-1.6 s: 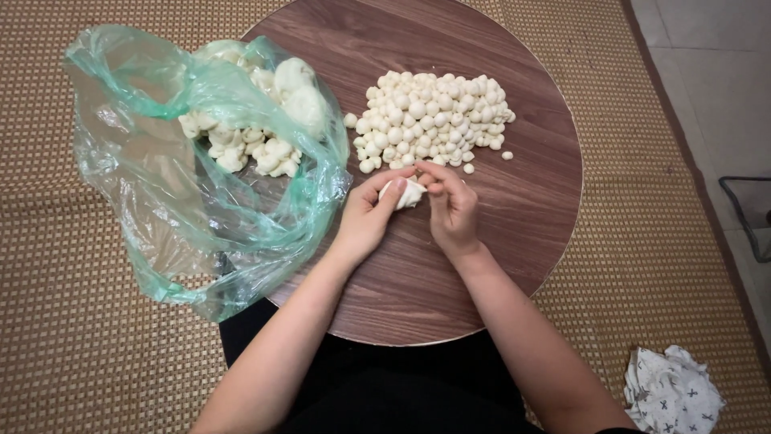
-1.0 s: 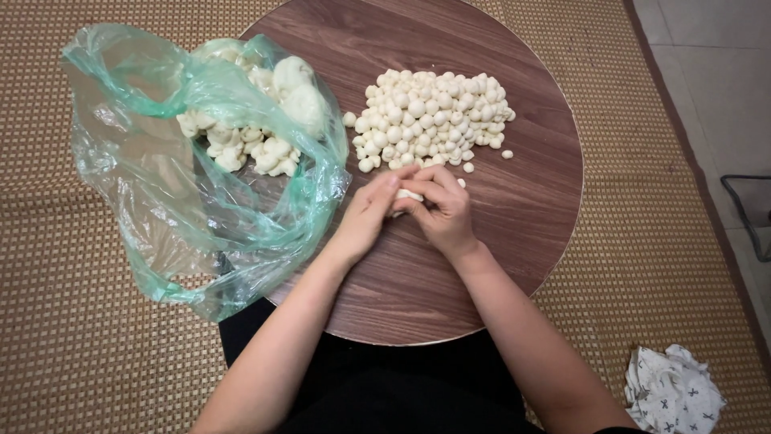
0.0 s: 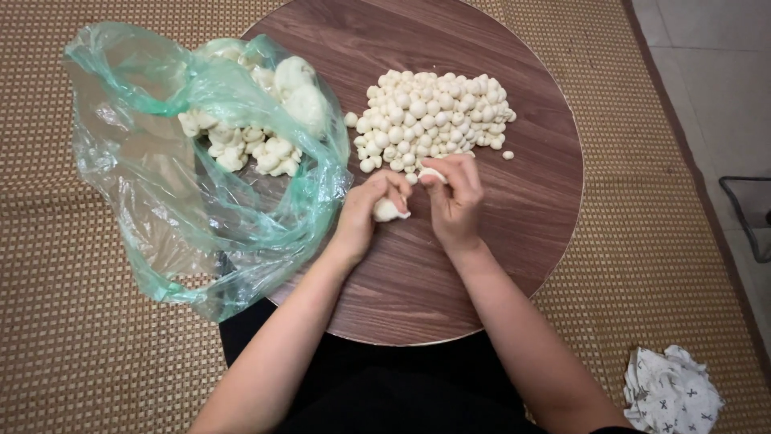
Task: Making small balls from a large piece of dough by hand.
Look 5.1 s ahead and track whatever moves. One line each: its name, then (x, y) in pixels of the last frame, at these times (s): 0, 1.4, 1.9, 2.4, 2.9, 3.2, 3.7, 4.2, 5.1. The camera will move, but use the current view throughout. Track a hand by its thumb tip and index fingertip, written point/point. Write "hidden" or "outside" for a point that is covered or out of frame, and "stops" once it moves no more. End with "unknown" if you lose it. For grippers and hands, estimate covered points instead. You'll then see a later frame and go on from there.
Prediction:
palm-sized lump of white dough: (388, 210) (376, 195) (372, 194) (372, 195) (377, 200) (381, 198) (375, 198) stops
small white dough ball: (431, 174) (406, 175) (403, 178) (401, 174) (401, 185) (407, 178) (404, 178) stops
left hand: (382, 183)/(400, 208) (395, 180)/(398, 176) (391, 178)/(392, 166) (392, 180)/(389, 161) (391, 177)/(396, 165) (402, 181)/(407, 173) (393, 180)/(396, 173) (391, 179)/(394, 178) (389, 178)/(381, 158)
right hand: (428, 173)/(427, 166) (403, 186)/(405, 167) (405, 186)/(402, 173) (410, 182)/(407, 173) (402, 188)/(405, 182) (416, 176)/(410, 171) (409, 179)/(409, 175) (403, 190)/(403, 183) (405, 186)/(409, 178)

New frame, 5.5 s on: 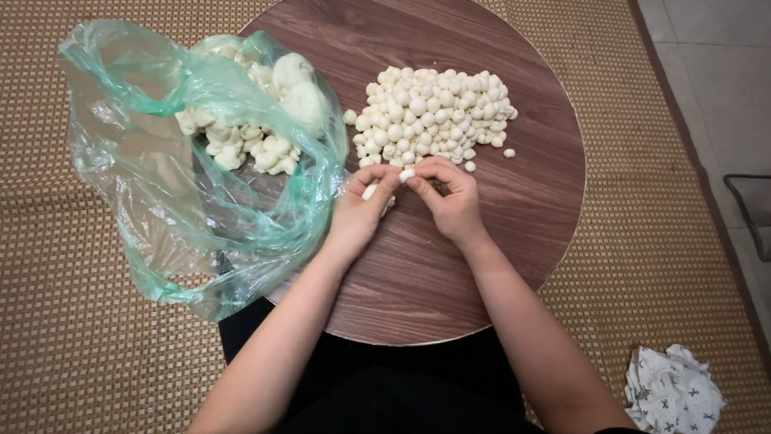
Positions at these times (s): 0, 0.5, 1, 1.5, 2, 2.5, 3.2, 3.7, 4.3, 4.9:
left hand: (395, 180)/(396, 175) (397, 181)/(398, 168) (392, 178)/(395, 172) (395, 181)/(395, 166) (390, 177)/(381, 154) (400, 183)/(399, 165) (396, 180)/(402, 173) (403, 184)/(409, 176) (396, 182)/(407, 177) (399, 182)/(403, 173)

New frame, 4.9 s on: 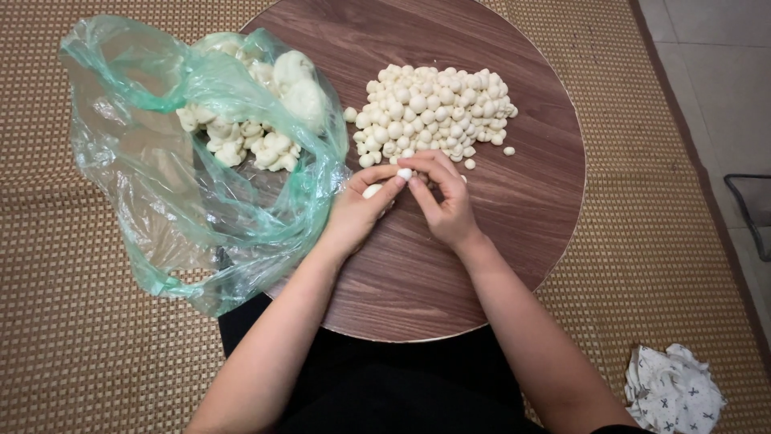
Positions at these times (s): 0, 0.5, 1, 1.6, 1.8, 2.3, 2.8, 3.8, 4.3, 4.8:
palm-sized lump of white dough: (375, 192) (385, 202) (380, 195) (381, 194) (386, 187) (401, 187) (397, 192) (389, 213) (371, 194) (366, 190)
small white dough ball: (405, 174) (421, 169) (434, 159) hidden hidden hidden hidden hidden hidden hidden
small white dough ball: hidden hidden hidden hidden hidden hidden (425, 164) (410, 181) (405, 177) (400, 177)
left hand: (400, 181)/(404, 172) (389, 172)/(409, 179) (376, 167)/(396, 156) (361, 160)/(384, 143) (396, 173)/(410, 159) (406, 177)/(416, 167) (397, 179)/(407, 161) (397, 180)/(415, 181) (398, 179)/(398, 173) (388, 171)/(389, 154)
right hand: (412, 179)/(402, 164) (406, 177)/(424, 173) (431, 158)/(443, 144) (376, 213)/(382, 176) (395, 194)/(401, 187) (416, 168)/(422, 164) (419, 166)/(426, 161) (402, 193)/(430, 185) (412, 180)/(412, 172) (409, 183)/(406, 172)

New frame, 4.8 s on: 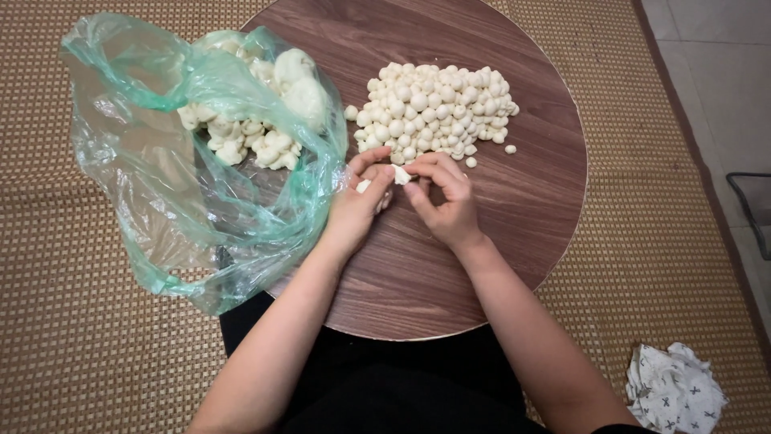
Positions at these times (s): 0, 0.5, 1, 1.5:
left hand: (389, 169)/(389, 152) (394, 171)/(402, 166) (397, 175)/(409, 171) (398, 177)/(395, 167)

